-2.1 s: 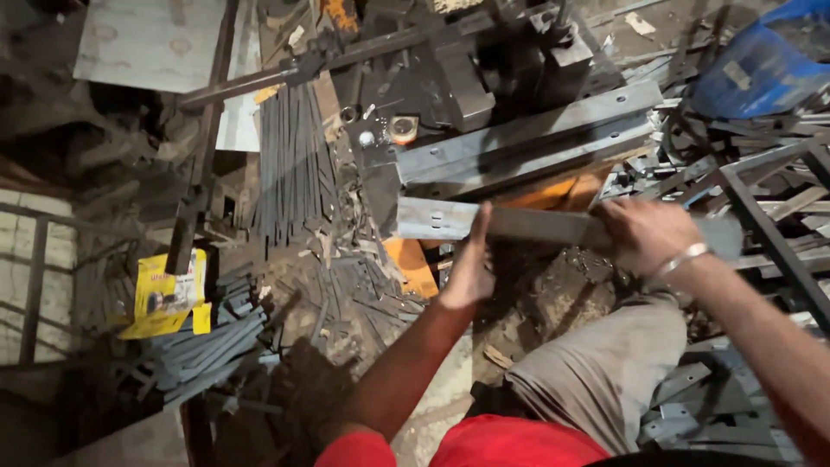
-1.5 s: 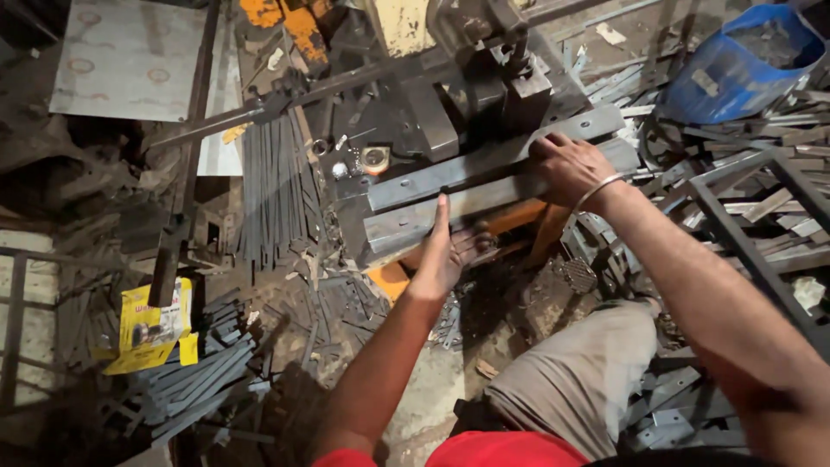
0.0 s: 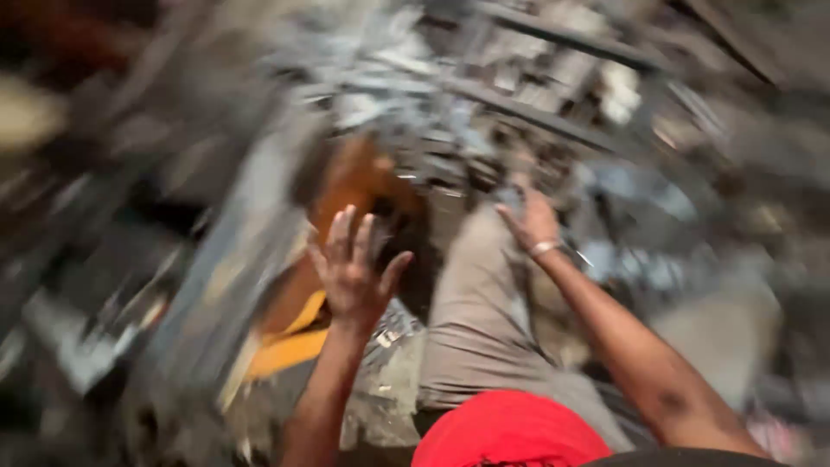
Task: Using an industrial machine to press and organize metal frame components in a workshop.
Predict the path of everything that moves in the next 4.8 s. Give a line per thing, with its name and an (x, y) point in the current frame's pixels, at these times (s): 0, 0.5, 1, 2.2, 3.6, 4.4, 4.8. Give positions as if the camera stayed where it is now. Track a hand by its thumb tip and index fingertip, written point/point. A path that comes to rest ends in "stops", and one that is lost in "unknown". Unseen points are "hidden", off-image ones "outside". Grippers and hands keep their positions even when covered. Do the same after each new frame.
bunch of punched steel strips: hidden hidden hidden (588, 259) (484, 89) (485, 78) (572, 70)
left hand: (408, 255)/(367, 218) (552, 110)/(548, 92) (533, 140)/(520, 122) (555, 133)/(546, 124) (408, 150)/(429, 153) (434, 128)/(429, 139) (526, 89)/(514, 76)
right hand: (497, 208)/(519, 187) (582, 263)/(582, 278) (582, 240)/(606, 251) (580, 258)/(580, 263) (488, 99)/(495, 115) (492, 150)/(506, 136) (576, 247)/(581, 257)

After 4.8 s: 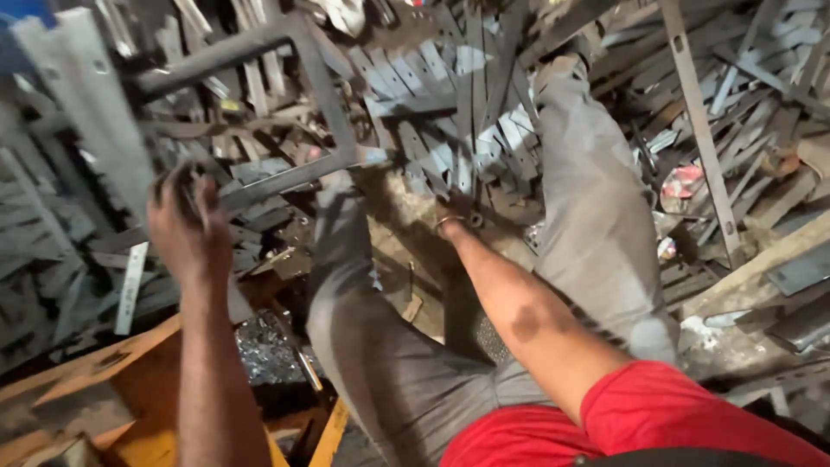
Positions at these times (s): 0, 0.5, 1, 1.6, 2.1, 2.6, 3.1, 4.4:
bunch of punched steel strips: hidden hidden (511, 99) (477, 117) (475, 122) (484, 115) (477, 115) (209, 138)
left hand: (196, 182)/(170, 173) (252, 156)/(244, 170) (254, 177)/(247, 193) (257, 167)/(254, 178) (257, 168)/(253, 181) (258, 166)/(254, 184) (265, 160)/(258, 169) (170, 149)/(140, 142)
right hand: (433, 186)/(446, 186) (485, 130)/(503, 130) (490, 123)/(517, 122) (464, 166)/(489, 161) (473, 151)/(486, 149) (472, 127)/(499, 111) (464, 134)/(479, 127) (252, 238)/(267, 202)

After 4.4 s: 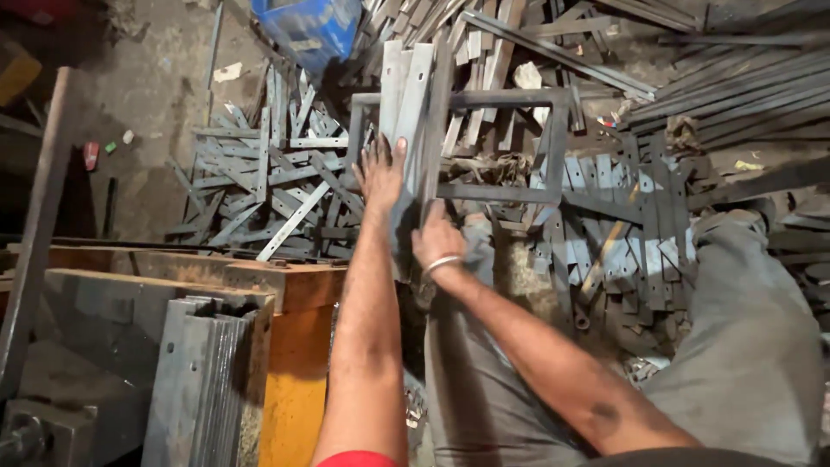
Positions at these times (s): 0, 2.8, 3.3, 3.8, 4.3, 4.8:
bunch of punched steel strips: (432, 149) hidden hidden hidden hidden (431, 115)
bunch of punched steel strips: hidden (654, 222) (642, 223) (642, 232) (646, 244) (651, 216)
right hand: (415, 231)/(440, 210) (623, 252)/(687, 244) (609, 249)/(658, 249) (611, 255)/(650, 260) (626, 260)/(632, 261) (642, 212)/(636, 211)

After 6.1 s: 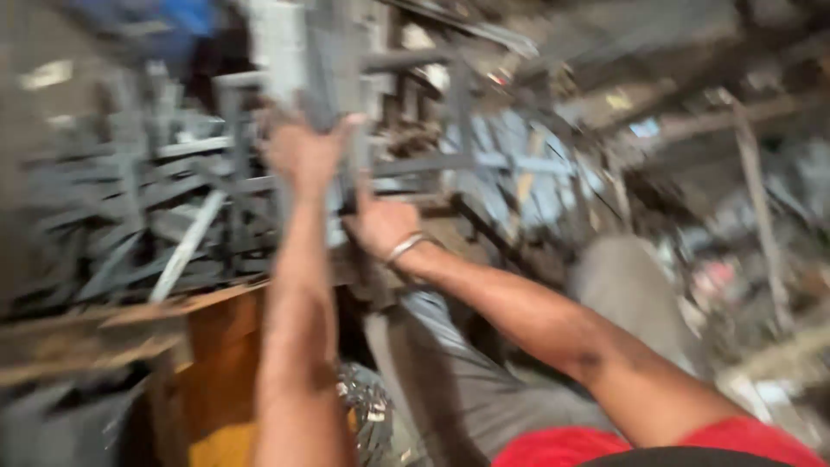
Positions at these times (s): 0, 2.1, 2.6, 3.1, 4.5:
bunch of punched steel strips: hidden (573, 170) (566, 165) (550, 183) (392, 124)
right hand: (350, 223)/(374, 173) (565, 182)/(594, 162) (558, 184)/(588, 174) (540, 199)/(554, 192) (382, 158)/(405, 116)

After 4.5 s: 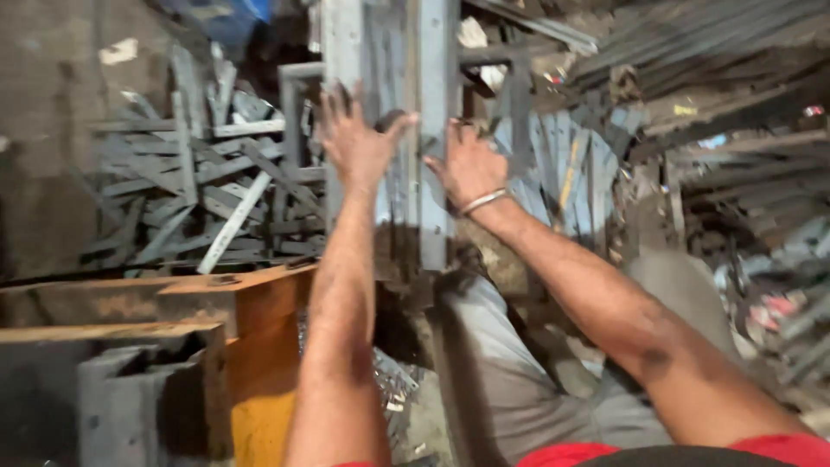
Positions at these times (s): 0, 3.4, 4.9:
bunch of punched steel strips: (437, 130) (404, 137) (404, 137)
bunch of punched steel strips: hidden (572, 196) (618, 227)
left hand: (415, 123)/(353, 82) (362, 138)/(335, 110) (391, 121)/(339, 78)
right hand: (425, 164)/(452, 123) (558, 194)/(578, 203) (618, 206)/(609, 209)

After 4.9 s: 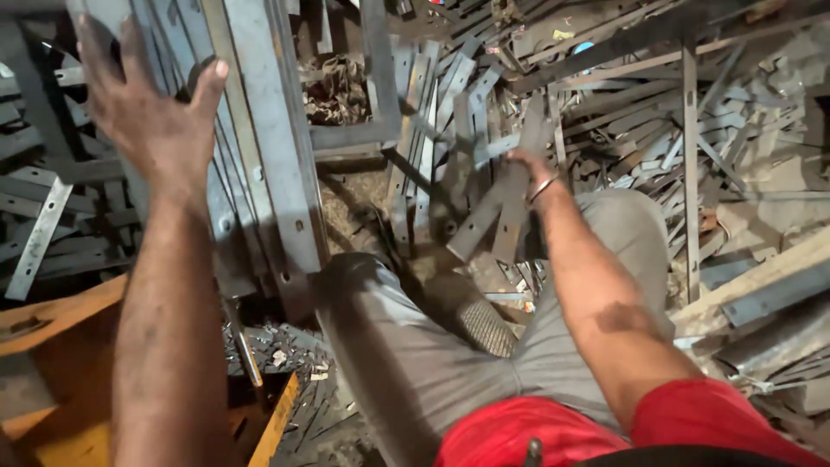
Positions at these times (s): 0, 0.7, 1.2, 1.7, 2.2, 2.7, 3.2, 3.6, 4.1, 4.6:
bunch of punched steel strips: (516, 175) (391, 95) (272, 134) (258, 106) stops
bunch of punched steel strips: hidden hidden hidden hidden (429, 171) (448, 155) (468, 174) (557, 76) outside outside
left hand: (228, 82)/(124, 18) (223, 65)/(141, 26) (236, 69)/(136, 25) (184, 79)/(110, 13) (151, 138)/(128, 133) (199, 99)/(124, 49) (220, 72)/(133, 13) (223, 55)/(139, 16) (161, 51)/(131, 19) (142, 56)/(119, 16)
right hand: (516, 153)/(507, 156) outside/(362, 2) (272, 122)/(268, 94) (453, 170)/(452, 172) (404, 198)/(431, 200) (434, 182)/(446, 204) (470, 157)/(483, 165) (536, 88)/(549, 65) outside (228, 39)/(244, 22)

